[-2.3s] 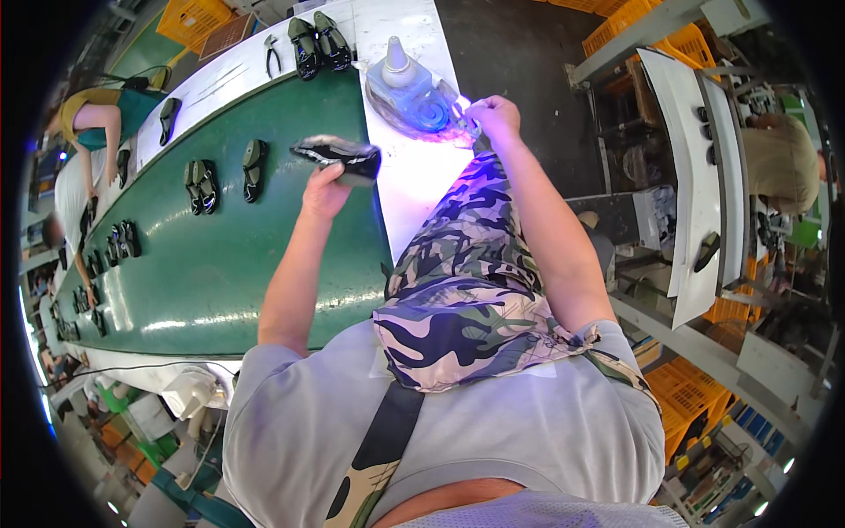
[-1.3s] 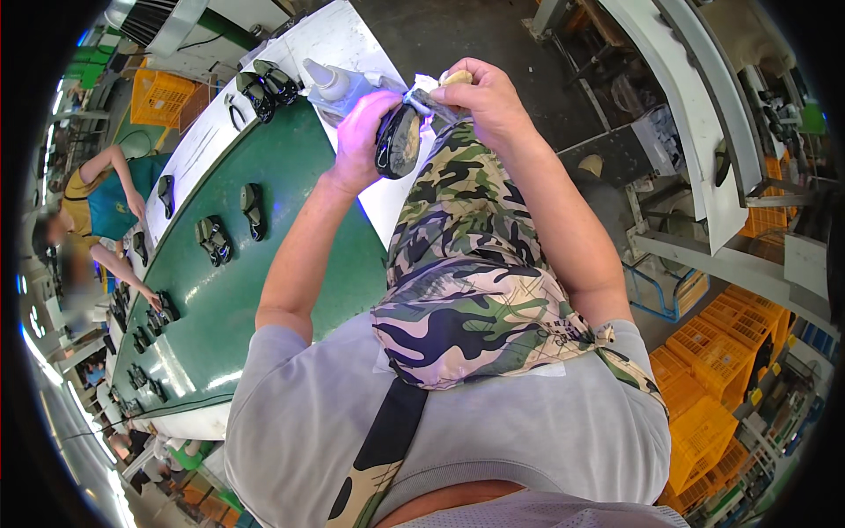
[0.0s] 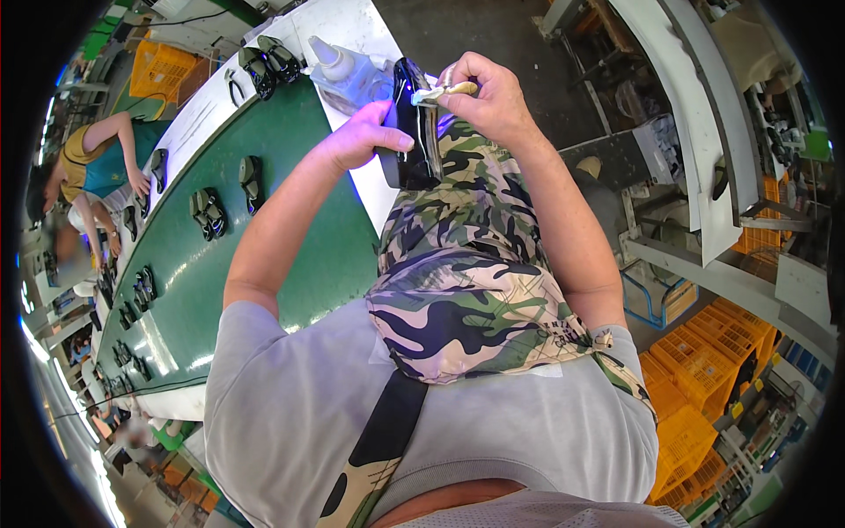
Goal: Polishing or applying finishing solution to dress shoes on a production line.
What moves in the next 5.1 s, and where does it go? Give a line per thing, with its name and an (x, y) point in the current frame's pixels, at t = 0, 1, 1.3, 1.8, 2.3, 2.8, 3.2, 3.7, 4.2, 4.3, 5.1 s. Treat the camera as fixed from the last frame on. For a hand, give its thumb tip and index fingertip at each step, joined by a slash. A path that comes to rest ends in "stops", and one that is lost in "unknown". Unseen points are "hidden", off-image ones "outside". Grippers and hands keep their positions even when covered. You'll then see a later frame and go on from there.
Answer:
black patent dress shoe: (415, 124) (405, 99) (406, 89) (439, 84) (589, 30) hidden hidden (758, 48) (694, 21) (683, 14) (674, 4)
small cloth-wrapped applicator brush: (442, 92) (480, 102) (491, 106) (507, 109) (585, 124) (558, 154) (556, 146) (564, 150) (565, 157) stops
left hand: (409, 145)/(426, 121) (398, 103)/(409, 81) (415, 107)/(410, 77) (458, 114)/(448, 78) (570, 63)/(557, 8) unknown
right hand: (444, 96)/(456, 91) (479, 109)/(492, 106) (488, 109)/(501, 109) (502, 113)/(514, 116) (584, 123)/(588, 129) (558, 151)/(562, 155) (555, 149)/(561, 150) (563, 152)/(566, 156) (568, 160)/(570, 164) stops

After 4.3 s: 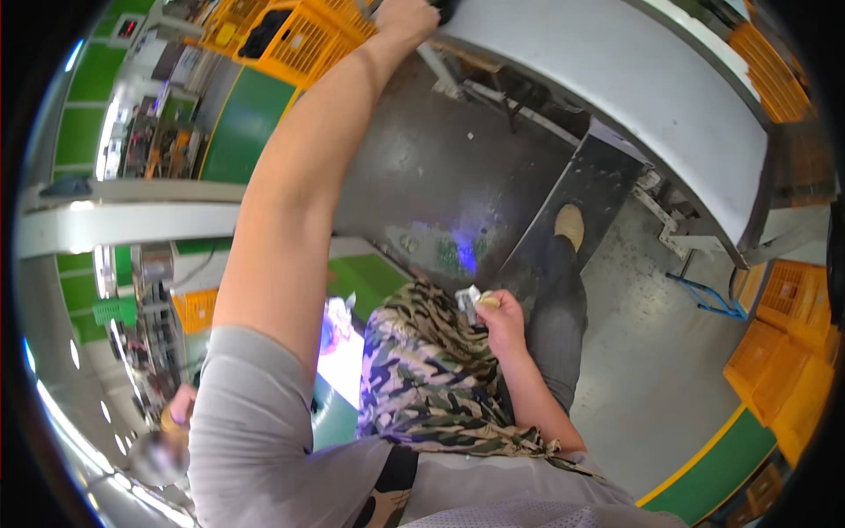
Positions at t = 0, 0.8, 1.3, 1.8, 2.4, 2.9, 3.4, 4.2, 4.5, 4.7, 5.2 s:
black patent dress shoe: (444, 9) (423, 11) stops
black patent dress shoe: (296, 398) (296, 398) (301, 371) (325, 384) (302, 391) (290, 422) (302, 417) (309, 411) (308, 402) (310, 394) (301, 383)
small cloth-wrapped applicator brush: (477, 302) (503, 278) (472, 284) (441, 288) (390, 309) (312, 349) (307, 376) (297, 375) (316, 384) (330, 387) (332, 380)
left hand: (438, 8)/outside (328, 387)/(308, 387) (316, 371)/(310, 363) (338, 369)/(325, 371) (313, 379)/(313, 365) (323, 396)/(290, 387) (331, 395)/(302, 384) (327, 419)/(328, 372) (317, 403)/(325, 371) (316, 391)/(321, 365) (292, 385)/(299, 352)
right hand: (481, 303)/(490, 301) (510, 273)/(508, 273) (476, 278)/(475, 276) (444, 282)/(446, 281) (391, 309)/(395, 303) (314, 354)/(316, 346) (306, 381)/(307, 372) (300, 375)/(299, 374) (321, 384)/(320, 382) (335, 386)/(334, 383) (334, 384)/(337, 379)

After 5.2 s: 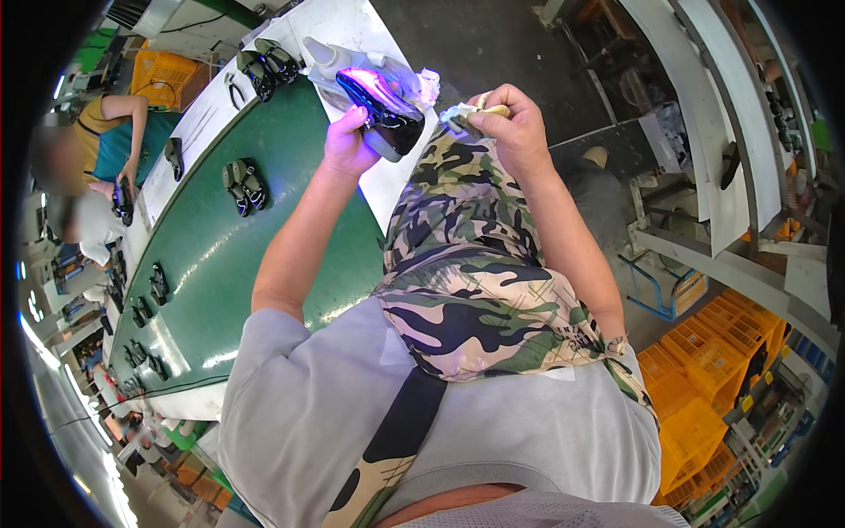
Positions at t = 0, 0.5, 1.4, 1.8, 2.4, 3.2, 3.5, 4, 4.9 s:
black patent dress shoe: (382, 112) (396, 102) outside (727, 18) hidden hidden hidden hidden hidden
black patent dress shoe: (236, 189) (236, 189) (236, 189) (236, 189) (236, 189) (258, 166) (265, 171) (304, 192) (331, 197)
black patent dress shoe: (252, 183) (252, 183) (252, 183) (252, 183) (252, 183) (276, 169) (277, 175) (271, 203) (284, 191)
small cloth-wrapped applicator brush: (471, 114) (471, 100) (563, 142) (558, 133) (560, 148) (513, 97) (431, 79) (400, 90) (424, 77)
left hand: (364, 110)/(388, 82) (376, 110)/(393, 75) outside (727, 23)/(730, 2) (313, 159)/(292, 151) (276, 161)/(256, 161) (281, 172)/(268, 158) (314, 209)/(298, 189) (339, 209)/(315, 197)
right hand: (471, 120)/(484, 115) (466, 98)/(479, 97) (564, 138)/(566, 147) (563, 137)/(566, 145) (573, 145)/(569, 147) (516, 92)/(519, 89) (437, 82)/(444, 77) (405, 90)/(405, 87) (422, 78)/(429, 74)

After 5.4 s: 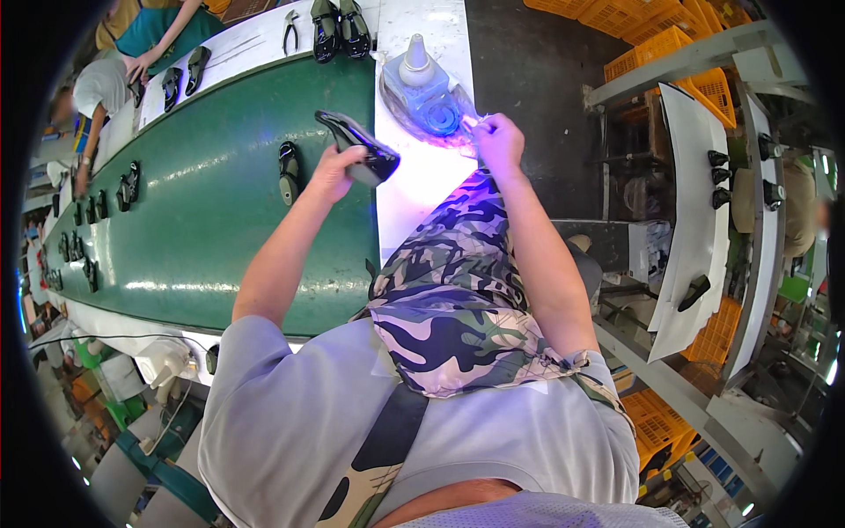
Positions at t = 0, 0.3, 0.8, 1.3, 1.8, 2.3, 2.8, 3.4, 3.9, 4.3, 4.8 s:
black patent dress shoe: (359, 148) (401, 150) (421, 171) (424, 168) (434, 169) (427, 176) (436, 162) (478, 157) (539, 139) (729, 173) (823, 215)
small cloth-wrapped applicator brush: (475, 124) (485, 111) (477, 104) (469, 128) (485, 119) (475, 126) (473, 155) (526, 187) (573, 183) (572, 220) (568, 216)
left hand: (361, 149)/(364, 140) (408, 147)/(402, 111) (420, 147)/(424, 122) (419, 151)/(428, 117) (418, 203)/(428, 151) (418, 190)/(437, 155) (428, 146)/(443, 141) (462, 134)/(476, 129) (519, 128)/(522, 102) (713, 153)/(714, 117) unknown
right hand: (479, 127)/(484, 126) (487, 117)/(499, 115) (477, 106)/(489, 102) (471, 134)/(482, 127) (482, 123)/(496, 118) (471, 131)/(486, 129) (470, 163)/(485, 160) (523, 193)/(539, 194) (569, 187)/(577, 189) (573, 222)/(574, 226) (570, 214)/(571, 220)

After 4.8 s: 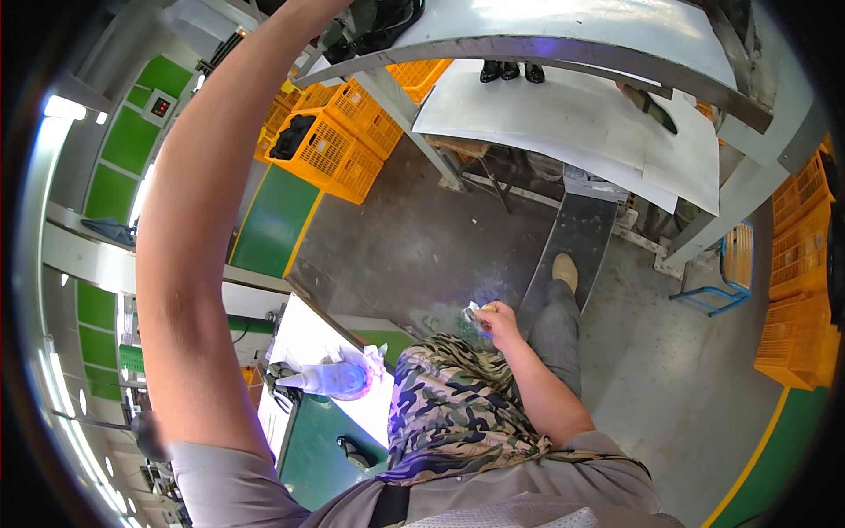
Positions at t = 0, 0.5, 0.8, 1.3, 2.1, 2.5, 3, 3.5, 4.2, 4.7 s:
black patent dress shoe: (355, 453) (355, 453) (355, 453) (373, 436) (332, 426) (329, 427) (337, 412) (352, 418) (344, 415) (339, 407)
small cloth-wrapped applicator brush: (478, 313) (496, 307) (504, 307) (450, 310) (326, 376) (322, 383) (316, 395) (316, 389) (342, 405) (356, 401)
left hand: outside (366, 279)/(351, 252) (345, 426)/(327, 424) (376, 435)/(376, 439) (330, 420)/(310, 413) (327, 419)/(306, 412) (339, 415)/(319, 402) (360, 438)/(351, 416) (342, 427)/(349, 407) (330, 413)/(335, 397)
right hand: (476, 312)/(484, 311) (498, 304)/(502, 301) (504, 302)/(505, 302) (449, 303)/(450, 302) (325, 380)/(327, 372) (322, 385)/(324, 377) (316, 399)/(318, 391) (318, 392)/(319, 385) (345, 407)/(345, 400) (359, 404)/(361, 396)

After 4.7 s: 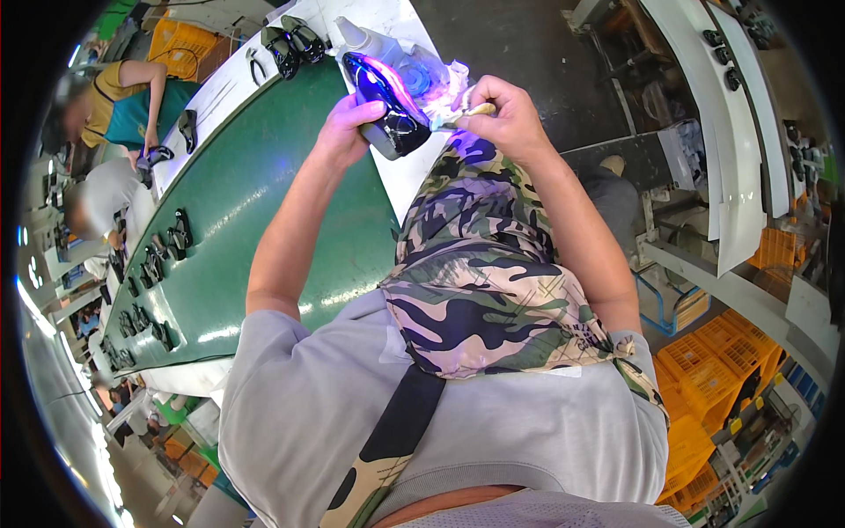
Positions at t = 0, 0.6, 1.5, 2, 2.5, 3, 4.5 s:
black patent dress shoe: (387, 106) (416, 79) hidden hidden hidden hidden hidden
small cloth-wrapped applicator brush: (461, 115) (506, 99) (576, 149) (573, 140) (584, 143) (584, 153) (603, 151)
left hand: (380, 106)/(391, 89) (429, 98)/(413, 60) unknown
right hand: (461, 122)/(474, 113) (501, 103)/(516, 102) (579, 146)/(583, 150) (572, 141)/(578, 143) (592, 147)/(593, 149) (591, 154)/(591, 153) (612, 153)/(609, 145)

